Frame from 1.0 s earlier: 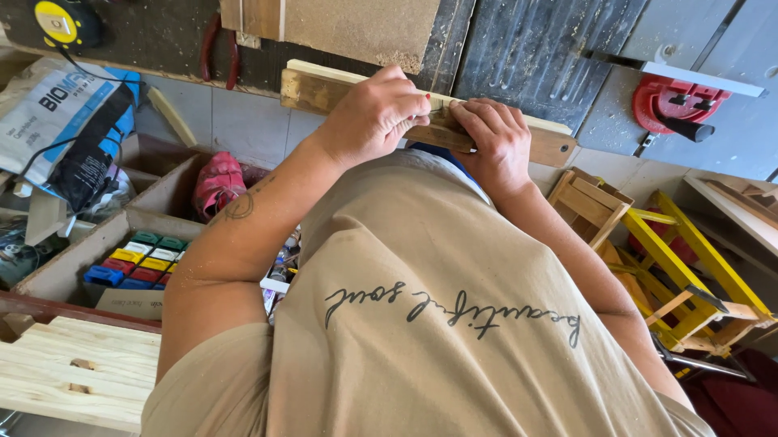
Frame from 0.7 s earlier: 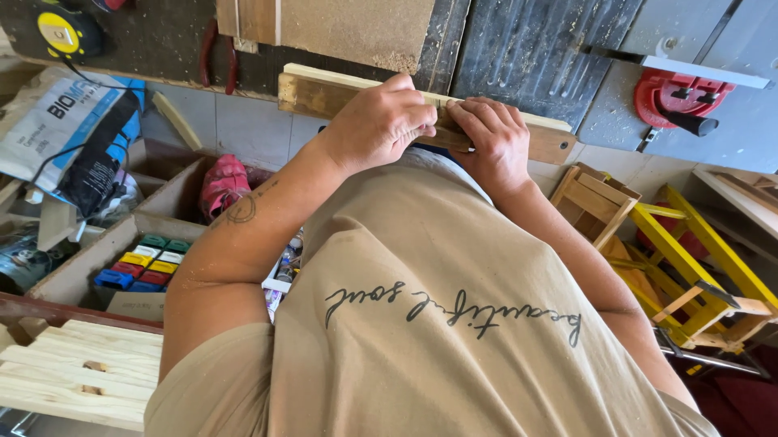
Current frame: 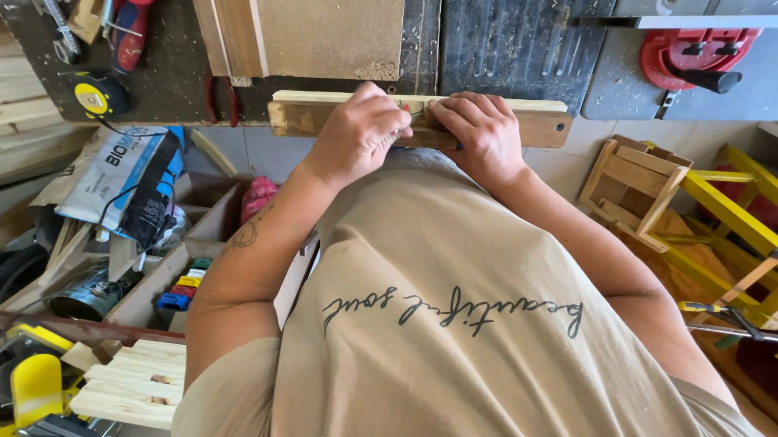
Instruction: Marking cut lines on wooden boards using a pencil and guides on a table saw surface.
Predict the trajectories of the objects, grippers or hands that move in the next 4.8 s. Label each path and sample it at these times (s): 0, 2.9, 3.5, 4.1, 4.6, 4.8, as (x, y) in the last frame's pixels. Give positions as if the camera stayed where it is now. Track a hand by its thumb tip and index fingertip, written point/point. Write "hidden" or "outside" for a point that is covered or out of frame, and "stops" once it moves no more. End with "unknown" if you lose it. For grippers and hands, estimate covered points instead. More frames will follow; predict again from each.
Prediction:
red pencil: (402, 108) hidden (256, 81) (275, 70) (246, 85) (257, 97)
brown wooden template with notch: (419, 125) hidden (402, 121) (398, 118) (396, 116) (381, 114)
pale tapered board: (419, 101) (421, 47) stops

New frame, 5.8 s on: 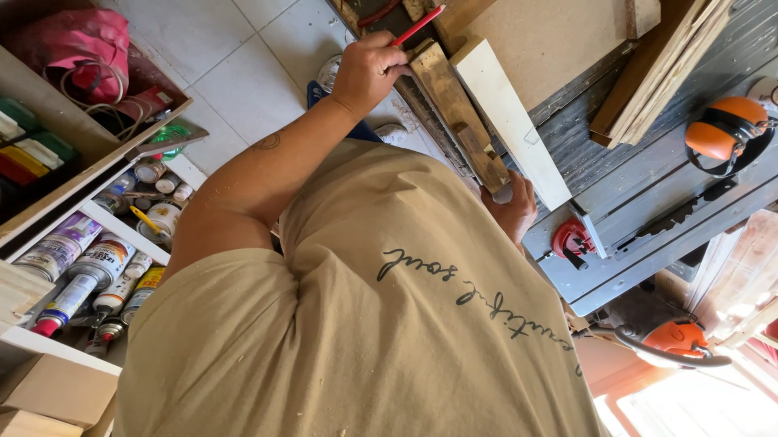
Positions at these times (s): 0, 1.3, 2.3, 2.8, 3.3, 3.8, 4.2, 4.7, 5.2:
red pencil: (417, 27) (415, 24) (435, 14) hidden hidden hidden hidden hidden hidden
brown wooden template with notch: (466, 124) (475, 140) (486, 158) (490, 163) (492, 166) (491, 165) (488, 161) stops
left hand: (413, 65)/(407, 65) (426, 71)/(414, 63) (414, 85)/(419, 60) (539, 153)/(535, 147) (529, 162)/(527, 160) (524, 166)/(519, 163) (518, 157)/(513, 154) stops
right hand: (484, 188)/(509, 170) (491, 188)/(509, 173) (500, 185)/(517, 171) stops

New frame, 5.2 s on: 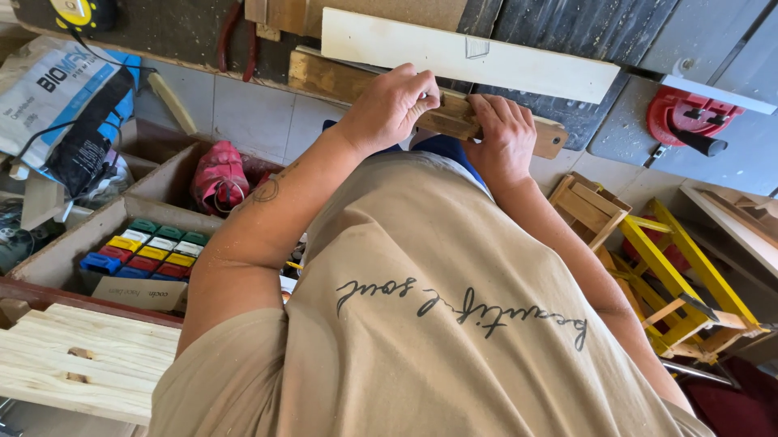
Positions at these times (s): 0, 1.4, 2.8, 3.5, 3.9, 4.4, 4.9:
red pencil: hidden hidden hidden hidden (410, 46) (360, 45) (386, 62)
brown wooden template with notch: (430, 112) (435, 115) (439, 115) (437, 118) (441, 113) outside outside
left hand: (436, 97)/(427, 102) (433, 71)/(446, 84) (432, 97)/(423, 102) (435, 102)/(425, 106) (410, 70)/(403, 76) (374, 120)/(371, 93) (374, 83)/(382, 73)
right hand: (468, 122)/(470, 98) (469, 120)/(470, 97) (464, 124)/(472, 103) (463, 125)/(469, 103) (478, 121)/(481, 99) (525, 26)/outside (484, 89)/(506, 36)

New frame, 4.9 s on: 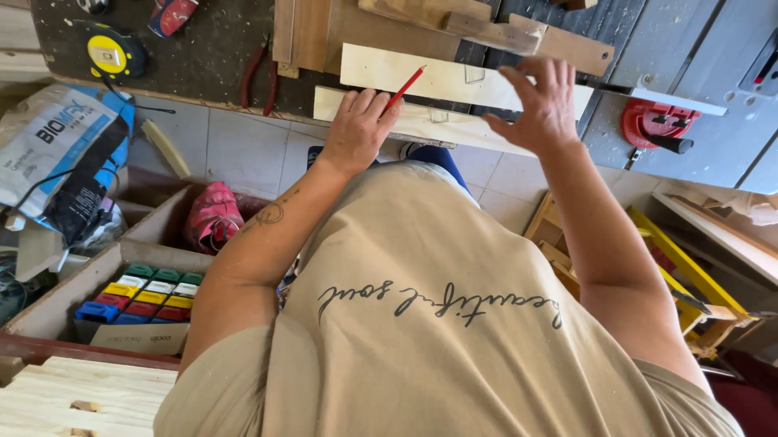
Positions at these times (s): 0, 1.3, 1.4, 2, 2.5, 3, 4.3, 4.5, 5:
red pencil: (404, 90) (272, 318) (281, 336) hidden hidden hidden hidden hidden hidden
pale tapered board: (467, 84) (385, 205) (362, 267) outside outside (371, 433) outside outside outside
pale tapered board: (432, 124) (384, 253) (369, 303) outside outside outside outside outside outside
bundle of unmarked pale boards: hidden hidden hidden outside outside outside (258, 433) (235, 426) (202, 422)
left hand: (393, 108)/(400, 99) (306, 308)/(296, 295) (320, 345)/(308, 312) (417, 422)/(402, 400) (446, 432)/(435, 406) outside/(449, 420) outside/(270, 432) outside/(223, 434) outside/(231, 422)
right hand: (486, 109)/(504, 63) (455, 186)/(433, 169) (388, 236)/(361, 246) (327, 431)/(301, 435) outside outside/(244, 423) (418, 407)/(380, 382) (390, 428)/(353, 369) (346, 435)/(318, 378)

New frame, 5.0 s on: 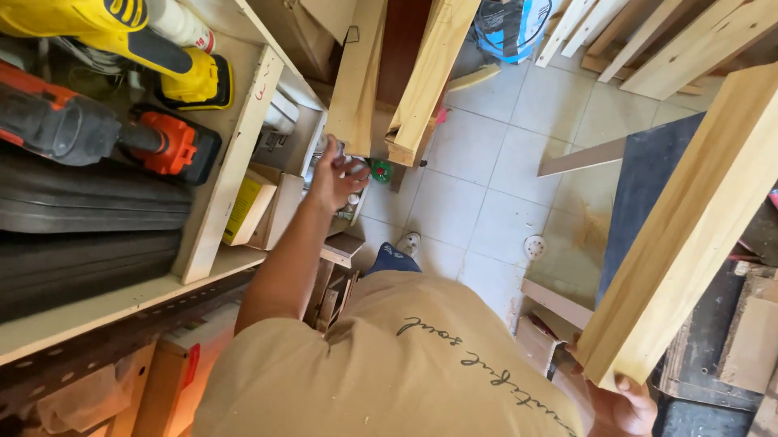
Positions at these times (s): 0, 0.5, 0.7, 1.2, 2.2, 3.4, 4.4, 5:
red pencil: hidden hidden (311, 100) (350, 84) (291, 84) (294, 110) (484, 64) (446, 44)
pale tapered board: (357, 49) (345, 62) (345, 62) (345, 62) hidden hidden hidden hidden
bundle of unmarked pale boards: (687, 231) (678, 212) (680, 219) (688, 229) (687, 232) (691, 241) (694, 261) (694, 253)
stack of notched pale boards: (432, 73) (432, 73) (432, 73) (432, 73) (432, 73) (432, 73) (417, 74) (370, 69)
small bunch of pale boards: hidden hidden hidden (402, 87) (345, 77) (345, 105) (357, 54) (357, 54)
left hand: (330, 134)/(353, 150) (347, 115)/(352, 117) (374, 122)/(356, 118) (400, 129)/(375, 124) (352, 99)/(314, 90) (350, 141)/(318, 128) (470, 83)/(466, 61) (422, 65)/(425, 45)
right hand: (620, 378)/(611, 322) (617, 374)/(604, 314) (617, 377)/(606, 319) (620, 392)/(605, 335) (624, 397)/(614, 339) (633, 394)/(618, 336) (628, 402)/(621, 349) (618, 386)/(615, 336)

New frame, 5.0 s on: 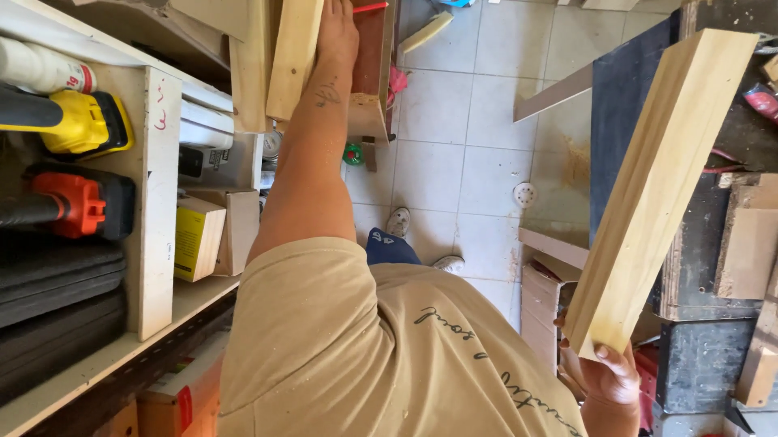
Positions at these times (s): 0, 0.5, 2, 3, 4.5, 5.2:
red pencil: (370, 7) hidden (359, 20) (742, 178) (762, 224) outside
bundle of unmarked pale boards: (656, 194) (636, 196) (648, 238) (694, 313) (717, 311) outside
stack of notched pale boards: (295, 55) (297, 79) outside stops
left hand: (349, 37)/(348, 14) (323, 39)/outside (339, 28)/(342, 30) (728, 226)/(719, 199) (701, 227)/(740, 226) outside
right hand: (599, 347)/(592, 293) (594, 351)/(586, 298) (600, 382)/(598, 330) (672, 414)/(664, 379) (696, 386)/(734, 388) (762, 343)/outside

